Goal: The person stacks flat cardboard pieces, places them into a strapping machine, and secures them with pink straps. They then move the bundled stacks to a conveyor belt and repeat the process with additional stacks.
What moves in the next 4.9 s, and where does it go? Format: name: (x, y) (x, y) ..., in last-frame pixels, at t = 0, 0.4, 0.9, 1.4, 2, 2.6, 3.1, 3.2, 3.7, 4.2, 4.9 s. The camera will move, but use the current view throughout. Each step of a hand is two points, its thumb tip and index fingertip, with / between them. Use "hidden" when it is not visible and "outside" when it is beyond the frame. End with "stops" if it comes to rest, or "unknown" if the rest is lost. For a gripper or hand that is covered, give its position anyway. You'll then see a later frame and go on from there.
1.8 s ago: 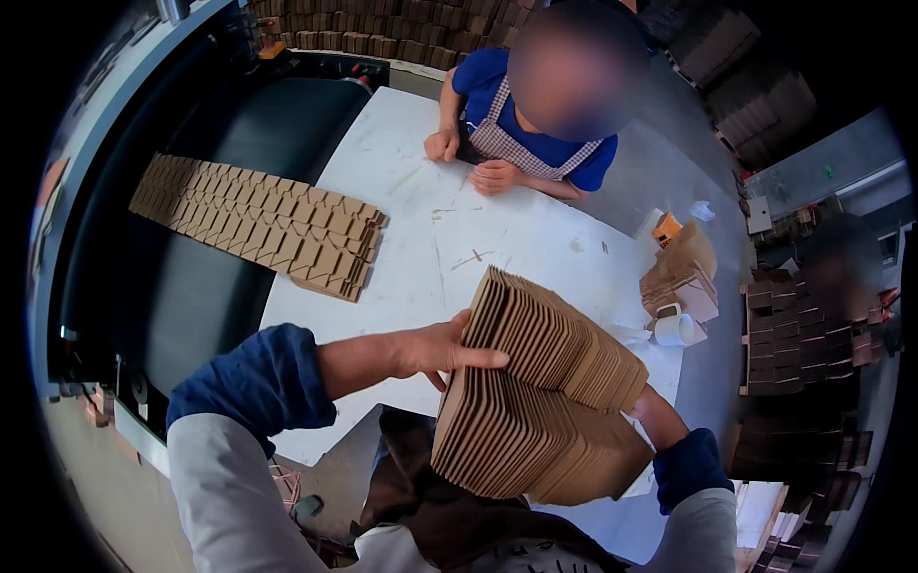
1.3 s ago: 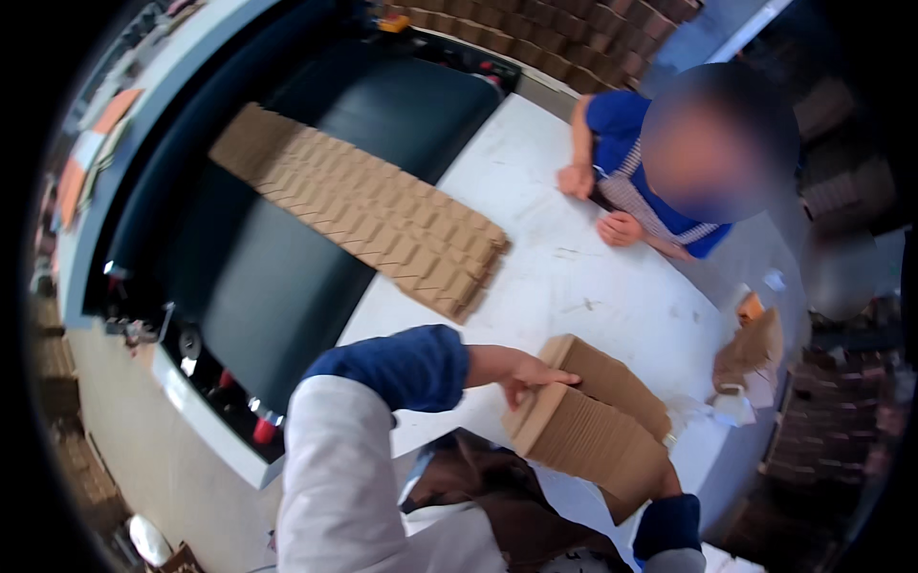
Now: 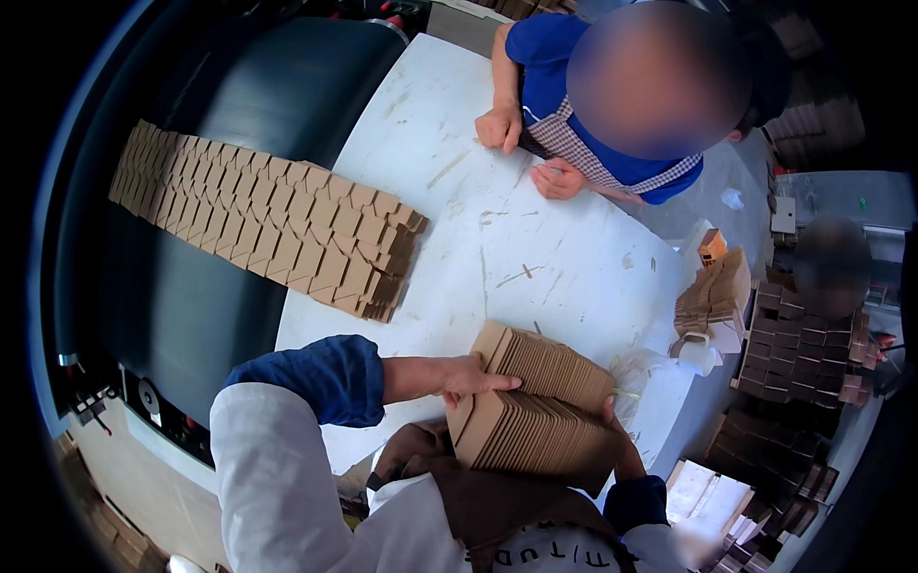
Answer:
stack of flat brown cardboard pieces: (534, 407) (526, 405) (521, 408) (520, 409) (519, 412) (533, 418) (551, 420) (550, 418) (540, 420) (387, 527) outside
left hand: (522, 384)/(480, 372) (510, 384)/(471, 371) (505, 385)/(467, 370) (504, 386)/(466, 371) (501, 391)/(461, 379) (510, 387)/(473, 375) (505, 375)/(478, 384) (504, 373)/(480, 383) (503, 425)/(465, 379) outside/(332, 558) outside
right hand: (602, 400)/(585, 394) (593, 400)/(577, 394) (589, 401)/(573, 394) (588, 406)/(573, 398) (586, 408)/(571, 400) (597, 404)/(579, 394) (620, 409)/(597, 395) (621, 411)/(598, 396) (599, 402)/(574, 386) (405, 472)/(386, 438) outside

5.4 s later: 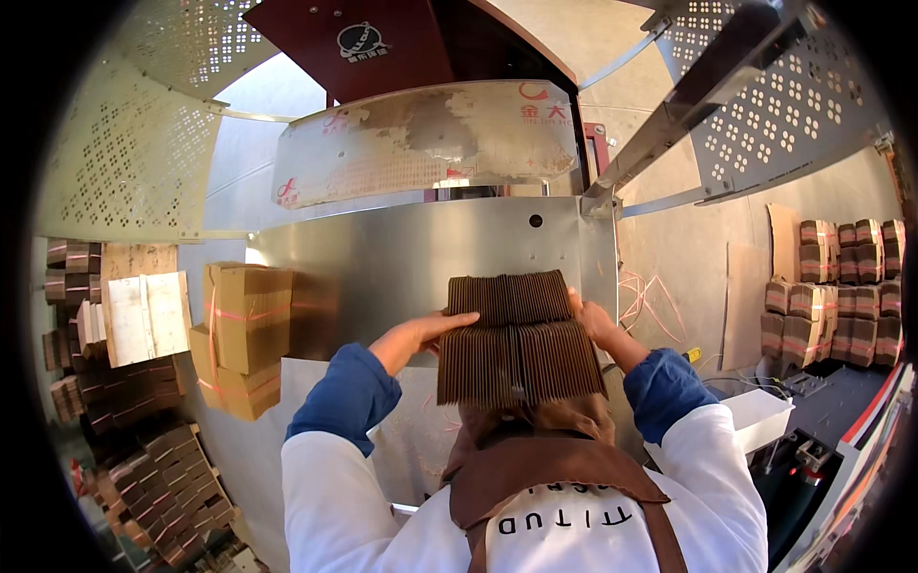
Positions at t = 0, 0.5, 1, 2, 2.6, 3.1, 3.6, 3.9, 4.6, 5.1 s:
stack of flat brown cardboard pieces: (516, 338) (526, 250) (528, 257) (536, 231) (538, 196) (549, 185) stops
left hand: (473, 312)/(470, 323) (495, 297)/(463, 233) (499, 304)/(469, 268) (498, 264)/(470, 227) (496, 225)/(468, 187) (503, 220)/(474, 188) (507, 217)/(479, 186) stops
right hand: (570, 289)/(576, 313) (592, 249)/(589, 226) (571, 304)/(593, 279) (571, 282)/(590, 273) (574, 245)/(591, 234) (579, 247)/(595, 233) (580, 246)/(596, 228) (580, 245)/(598, 226) (577, 240)/(591, 222) (574, 240)/(593, 220)

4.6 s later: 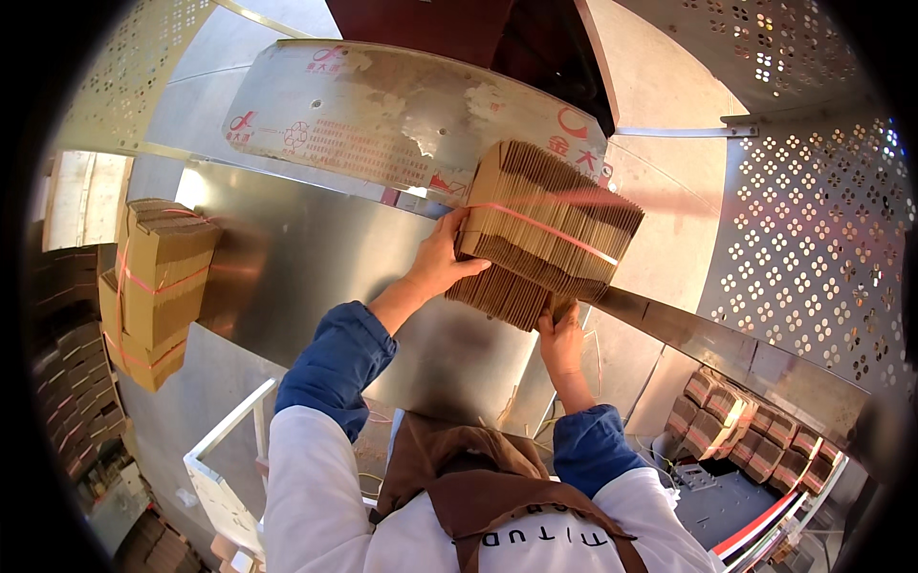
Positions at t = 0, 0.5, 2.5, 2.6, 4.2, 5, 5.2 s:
stack of flat brown cardboard pieces: (545, 233) (542, 233) (250, 268) (250, 268) hidden hidden hidden
stack of flat brown cardboard pieces: hidden hidden (302, 560) (302, 560) (302, 560) (319, 565) (320, 568)
left hand: (485, 262)/(465, 208) (486, 261)/(465, 207) (309, 440)/(291, 432) (320, 458)/(305, 451) (358, 550)/(361, 548) (324, 562)/(335, 569) (320, 565)/outside
right hand: (545, 313)/(568, 297) (542, 311)/(570, 296) (327, 302)/(336, 305) (348, 319)/(357, 330) (252, 493)/(254, 485) (291, 562)/(290, 546) (297, 564)/(297, 551)

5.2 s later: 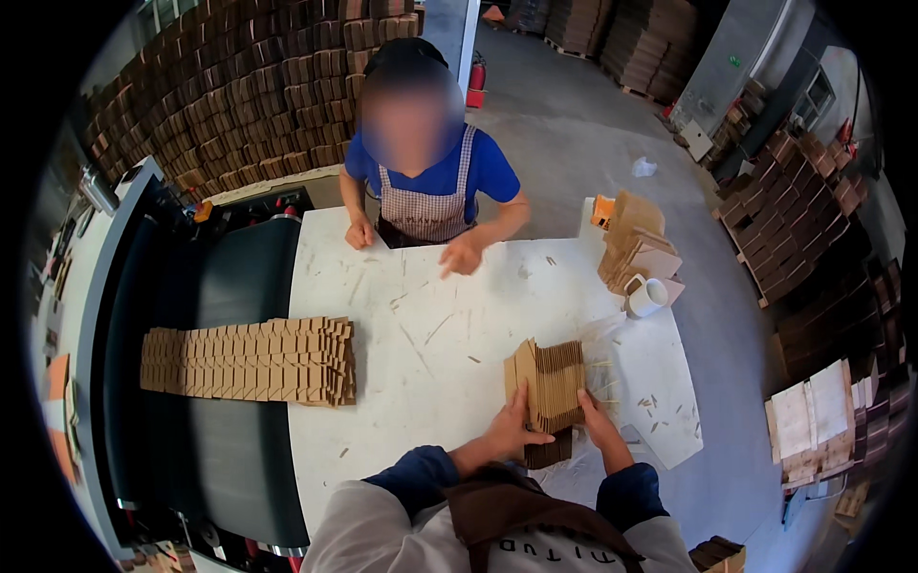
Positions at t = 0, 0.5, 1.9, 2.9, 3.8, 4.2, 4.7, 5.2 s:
stack of flat brown cardboard pieces: (545, 397) (530, 394) (531, 393) (526, 394) (537, 386) stops
left hand: (551, 439)/(522, 378) (519, 436)/(505, 368) (524, 395)/(503, 372) (519, 369)/(519, 335) (550, 401)/(517, 360) stops
right hand: (581, 390)/(575, 383) (557, 394)/(555, 385) (543, 383)/(577, 365) (539, 388)/(574, 366) (540, 375)/(587, 344) stops

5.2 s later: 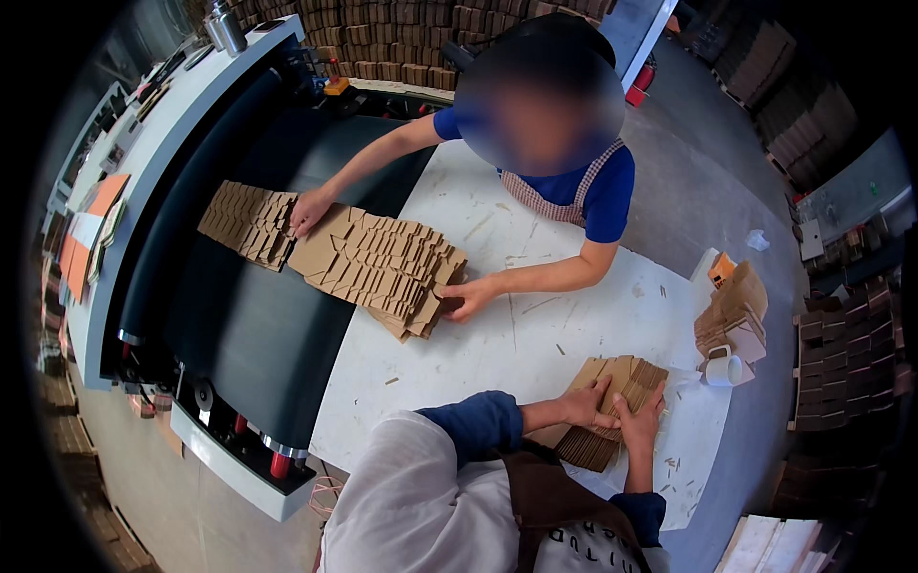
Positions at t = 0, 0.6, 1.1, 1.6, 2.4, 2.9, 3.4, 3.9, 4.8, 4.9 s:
stack of flat brown cardboard pieces: (605, 407) (605, 407) (605, 408) (603, 408) (603, 409) (603, 410) (607, 408) (600, 409) (578, 396) (572, 401)

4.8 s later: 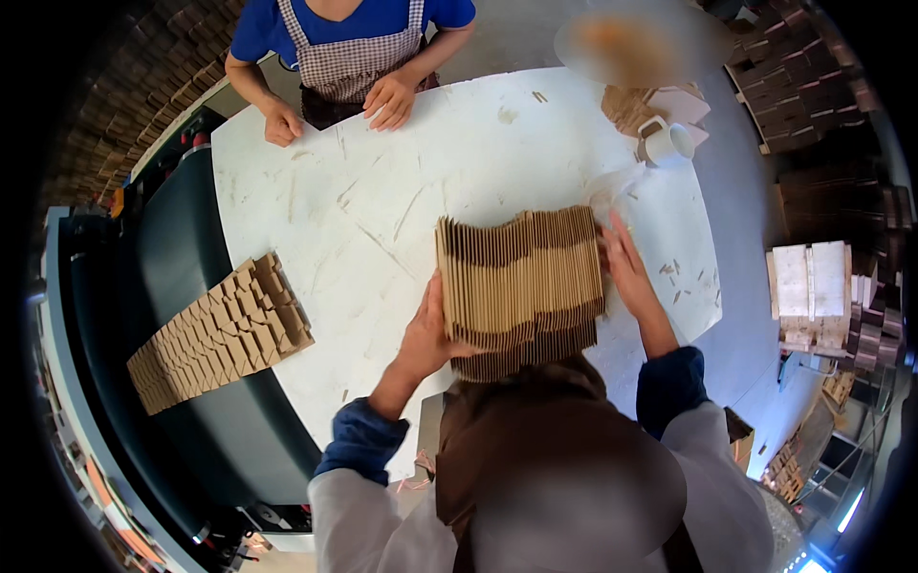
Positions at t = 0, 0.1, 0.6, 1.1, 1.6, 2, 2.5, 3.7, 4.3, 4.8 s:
stack of flat brown cardboard pieces: (521, 289) (520, 293) (494, 309) (445, 489) (489, 558) (536, 550) (550, 534) (547, 553) stops
left hand: (480, 355)/(436, 271) (468, 362)/(431, 272) (479, 394)/(395, 323) (496, 527)/(453, 520) (527, 571)/(505, 565) (572, 568)/(565, 550) (578, 542)/(577, 524) (556, 538)/(569, 536) (556, 539)/(572, 542) (558, 535)/(572, 535)
right hand: (605, 246)/(606, 220) (600, 272)/(598, 251) (566, 259)/(546, 242) (405, 434)/(386, 412) (427, 567)/(437, 548) (490, 571)/(494, 548) (521, 553)/(507, 536) (530, 555)/(514, 559) (518, 548)/(502, 559) (519, 551)/(508, 556)

